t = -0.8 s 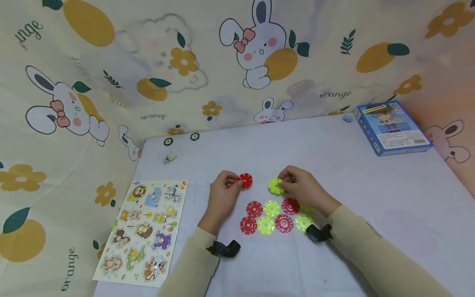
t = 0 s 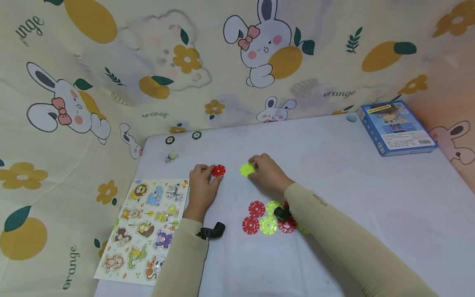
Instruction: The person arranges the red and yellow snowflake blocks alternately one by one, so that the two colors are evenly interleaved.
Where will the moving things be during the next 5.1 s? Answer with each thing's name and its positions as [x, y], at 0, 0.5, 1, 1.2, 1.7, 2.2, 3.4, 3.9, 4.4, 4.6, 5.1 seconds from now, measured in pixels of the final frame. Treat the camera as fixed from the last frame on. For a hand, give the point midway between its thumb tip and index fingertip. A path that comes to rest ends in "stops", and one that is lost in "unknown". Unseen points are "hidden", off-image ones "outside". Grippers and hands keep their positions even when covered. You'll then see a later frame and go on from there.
yellow snowflake block: [247, 170] [242, 166] [237, 167] stops
red snowflake block: [293, 206] [293, 206] [293, 206] [293, 206] [293, 206] [293, 206] [272, 172] [259, 167] [249, 163] stops
left hand: [223, 170] [228, 168] [228, 168] [228, 168] [242, 176] unknown
right hand: [253, 169] [247, 166] [243, 166] [244, 166] [252, 162] [298, 179] [277, 169] [266, 180] [253, 178] [253, 178] [272, 161]

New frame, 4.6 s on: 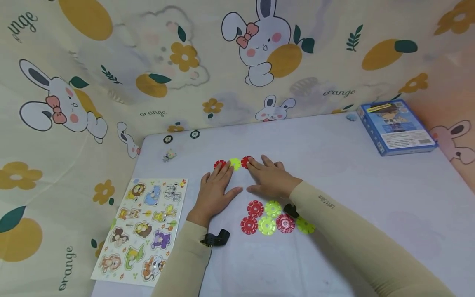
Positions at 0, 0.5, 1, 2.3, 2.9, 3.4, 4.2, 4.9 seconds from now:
yellow snowflake block: [310, 202] [310, 202] [310, 202] [273, 164] [265, 162] stops
right hand: [251, 178] [271, 161] [321, 183] [282, 164] [269, 176] [264, 174] [266, 169] [260, 208]

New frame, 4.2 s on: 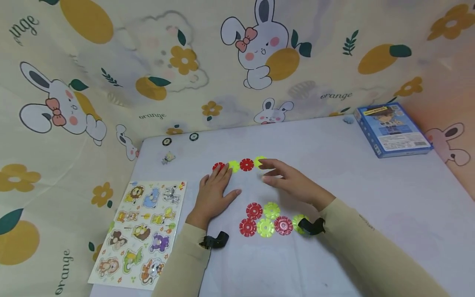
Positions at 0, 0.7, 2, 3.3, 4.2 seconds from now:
red snowflake block: [254, 211] [255, 210] [282, 164] [274, 160] [275, 160]
right hand: [265, 171] [258, 209] [286, 176] [277, 174] [277, 204]

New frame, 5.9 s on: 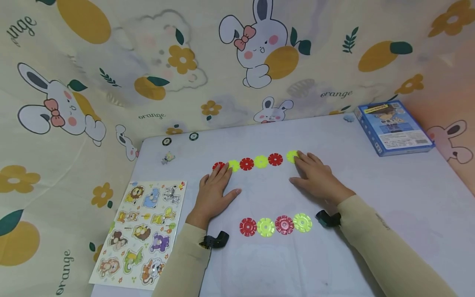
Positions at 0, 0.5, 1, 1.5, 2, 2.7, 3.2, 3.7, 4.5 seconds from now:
red snowflake block: [284, 224] [284, 224] [284, 224] [284, 224] [290, 203] [310, 158] [303, 153] stops
right hand: [296, 170] [292, 170] [297, 174] [287, 223] [295, 199] [315, 162] [305, 167] [306, 170] [317, 167]

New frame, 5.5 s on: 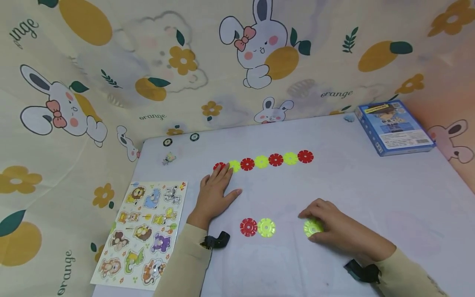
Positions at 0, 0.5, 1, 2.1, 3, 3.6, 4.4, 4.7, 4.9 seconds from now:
yellow snowflake block: [313, 228] [322, 205] [327, 157] [320, 154] stops
red snowflake block: [249, 227] [249, 227] [249, 227] [249, 227] [249, 227] [250, 228] [317, 172] [343, 154] [341, 151]
right hand: [309, 229] [322, 201] [334, 155] [319, 165] [260, 206] [251, 229] [323, 167] [353, 154] [348, 155]

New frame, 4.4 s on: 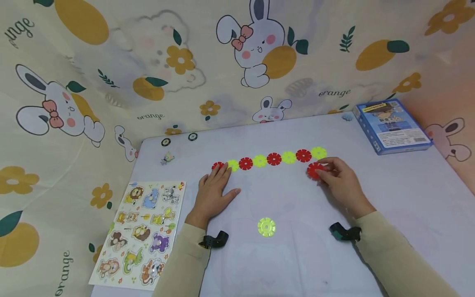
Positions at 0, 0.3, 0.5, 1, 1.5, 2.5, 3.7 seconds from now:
red snowflake block: [315, 171] [341, 153] [339, 150] [334, 150] stops
yellow snowflake block: [266, 227] [266, 227] [266, 227] [266, 227] [266, 227] [267, 226] [353, 152]
right hand: [321, 166] [351, 153] [346, 154] [335, 160] [335, 158] [270, 226] [357, 156]

